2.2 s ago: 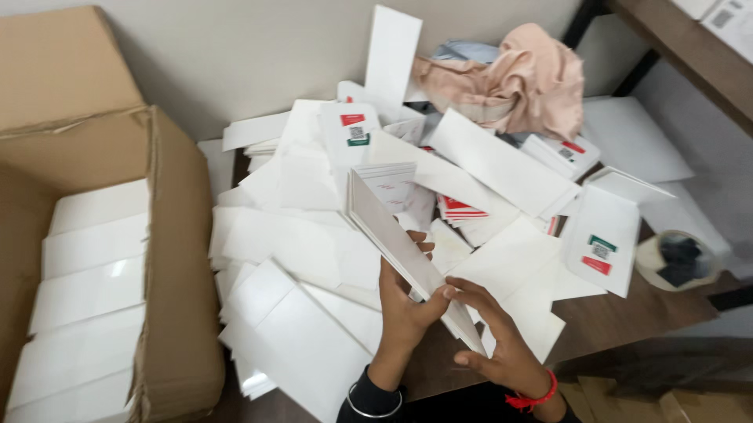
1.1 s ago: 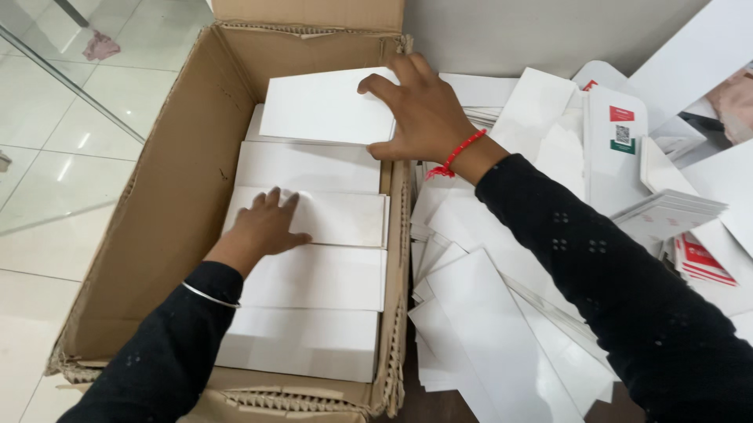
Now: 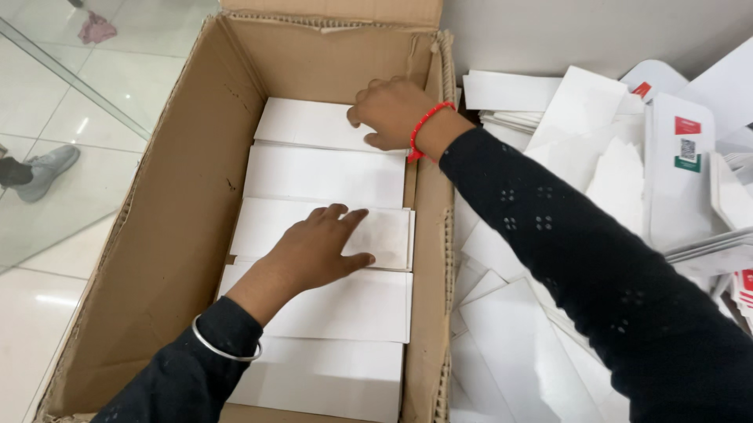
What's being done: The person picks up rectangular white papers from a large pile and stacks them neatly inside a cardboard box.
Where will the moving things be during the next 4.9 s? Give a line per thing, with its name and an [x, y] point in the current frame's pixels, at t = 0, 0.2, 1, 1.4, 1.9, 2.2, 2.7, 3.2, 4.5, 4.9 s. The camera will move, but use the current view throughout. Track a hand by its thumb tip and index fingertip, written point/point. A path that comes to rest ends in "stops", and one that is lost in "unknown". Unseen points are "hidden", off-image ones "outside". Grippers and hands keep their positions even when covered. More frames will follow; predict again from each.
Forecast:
stack of white papers: hidden hidden outside outside outside outside outside outside [647, 411] outside
left hand: [369, 261]/[361, 209] [374, 241]/[362, 180] outside outside outside outside outside outside outside/[502, 417] outside
right hand: [371, 138]/[361, 125] [377, 176]/[370, 159] outside outside outside outside outside outside outside/[645, 410] outside

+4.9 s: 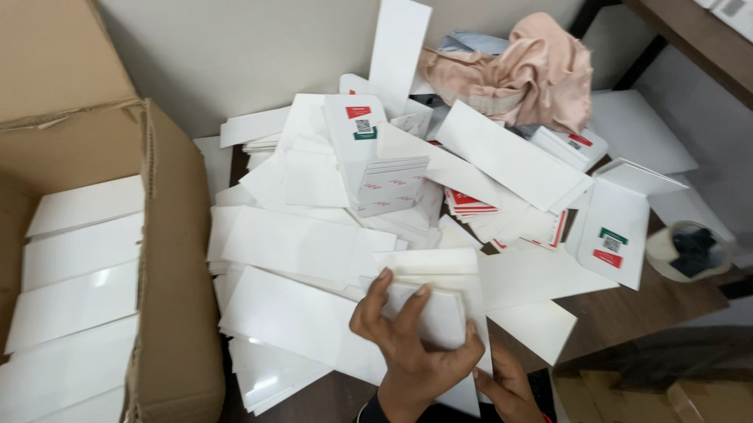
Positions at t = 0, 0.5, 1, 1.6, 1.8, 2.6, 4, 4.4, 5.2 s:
stack of white papers: [433, 308] [555, 272] [555, 291] [542, 298] [495, 299] [198, 351] [51, 266] [64, 259] [57, 267]
left hand: [462, 326]/[419, 291] [623, 307]/[566, 266] [647, 320]/[577, 245] [596, 321]/[514, 256] [542, 323]/[452, 250] [154, 419]/[130, 349] [68, 379]/[75, 346] [74, 379]/[81, 347] [54, 350]/[59, 322]
right hand: [474, 371]/[468, 330] [568, 340]/[579, 303] [535, 309]/[548, 277] [532, 316]/[507, 289] [490, 324]/[492, 290] [302, 414]/[286, 318] [124, 279]/[64, 243] [138, 273]/[78, 232] [13, 278]/outside

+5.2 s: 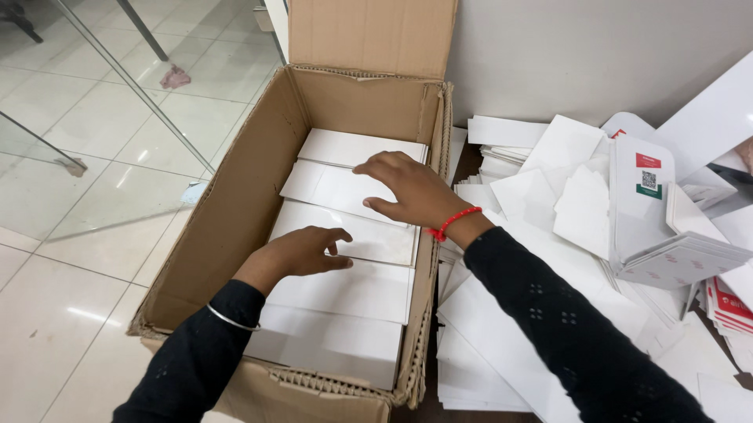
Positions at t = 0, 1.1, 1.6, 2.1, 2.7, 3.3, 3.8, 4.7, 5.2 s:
stack of white papers: hidden [563, 393] [540, 422] outside outside [573, 407] outside outside outside
left hand: [349, 266]/[346, 243] outside/[477, 397] outside/[486, 406] outside/[502, 407] outside/[480, 417] outside/[489, 411] outside/[485, 416] outside outside/[577, 394]
right hand: [368, 203]/[360, 173] [620, 402]/[607, 362] [549, 378]/[549, 326] outside/[549, 417] outside/[556, 371] [582, 411]/[582, 358] outside/[555, 383] [578, 404]/[583, 343] outside/[692, 420]

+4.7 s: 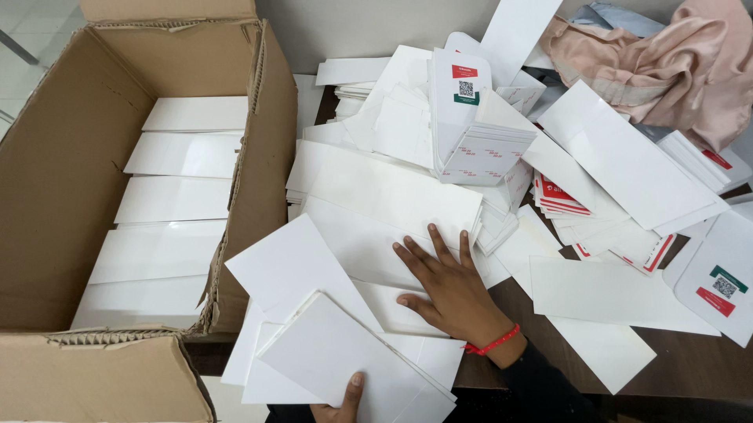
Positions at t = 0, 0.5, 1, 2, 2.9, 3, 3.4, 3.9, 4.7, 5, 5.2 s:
stack of white papers: [351, 364] [419, 295] outside [744, 284] outside outside [705, 255] [505, 247] [294, 286] [146, 298] outside
left hand: [359, 369]/[334, 352] [431, 318]/[393, 290] [735, 307]/[719, 259] [726, 295]/[702, 255] outside/[722, 232] outside/[718, 233] [728, 314]/[640, 195] [575, 292]/[514, 199] [295, 320]/[264, 210] [156, 353]/[107, 216] [60, 309]/outside
right hand: [397, 299]/[398, 246] [489, 316]/[486, 290] [734, 322]/[743, 296] [697, 299]/[700, 287] outside outside outside [521, 320]/[488, 218] [417, 382]/[399, 329] [293, 391]/[269, 265] [191, 322]/[133, 196]

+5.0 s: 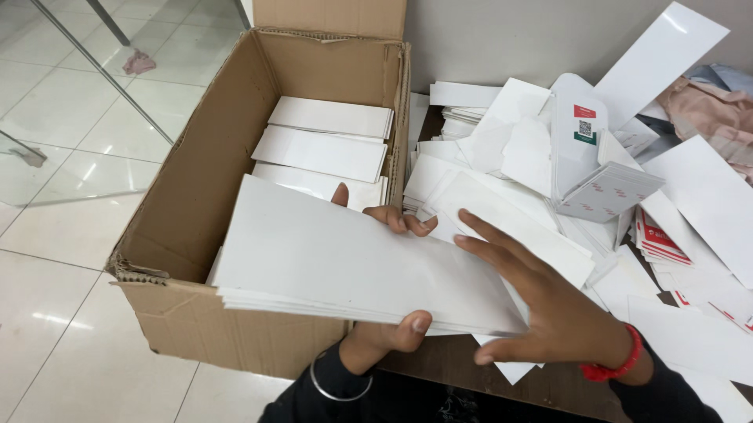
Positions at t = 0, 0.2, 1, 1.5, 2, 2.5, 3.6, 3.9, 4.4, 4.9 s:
stack of white papers: [367, 261] [246, 185] [297, 174] [289, 176] [295, 179] [294, 177] [303, 178] stops
left hand: [425, 305]/[341, 187] [326, 257]/[272, 125] [276, 252]/[274, 221] [276, 251]/[277, 221] [275, 251]/[278, 223] [278, 273]/[294, 228] [264, 230]/[275, 201] [233, 222]/[224, 187] [578, 399]/[588, 363] [658, 410]/[668, 378]
right hand: [478, 364]/[458, 251] [383, 289]/[359, 173] [344, 213]/[321, 163] [338, 214]/[309, 163] [344, 212]/[314, 165] [345, 210]/[315, 161] [329, 179]/[306, 136] [563, 261]/[565, 224] [716, 386]/[729, 359] [686, 387]/[717, 360]

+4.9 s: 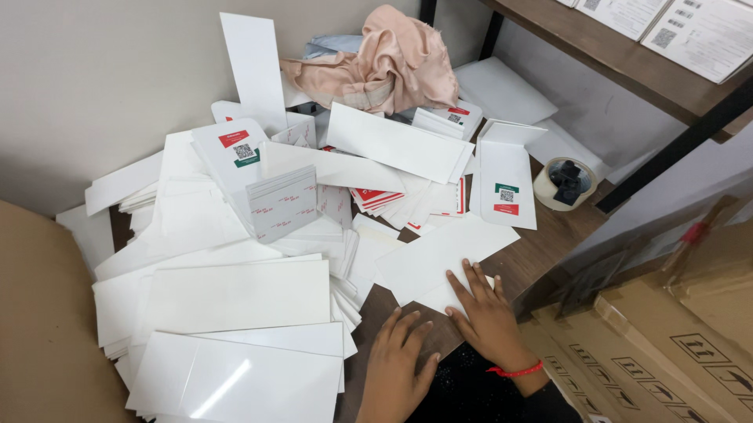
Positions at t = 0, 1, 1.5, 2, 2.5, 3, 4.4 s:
stack of white papers: [233, 378] [233, 378] [257, 406] [264, 418] [286, 407] [282, 414] [446, 222]
left hand: [435, 356]/[427, 323] outside outside outside/[300, 416] [330, 419]/[326, 407] [319, 419]/[313, 403] [436, 283]/[394, 254]
right hand: [450, 308]/[452, 271] [328, 338]/[307, 300] [249, 364]/[227, 312] [256, 408]/[230, 354] [266, 373]/[247, 326] [277, 399]/[258, 357] [448, 276]/[445, 240]

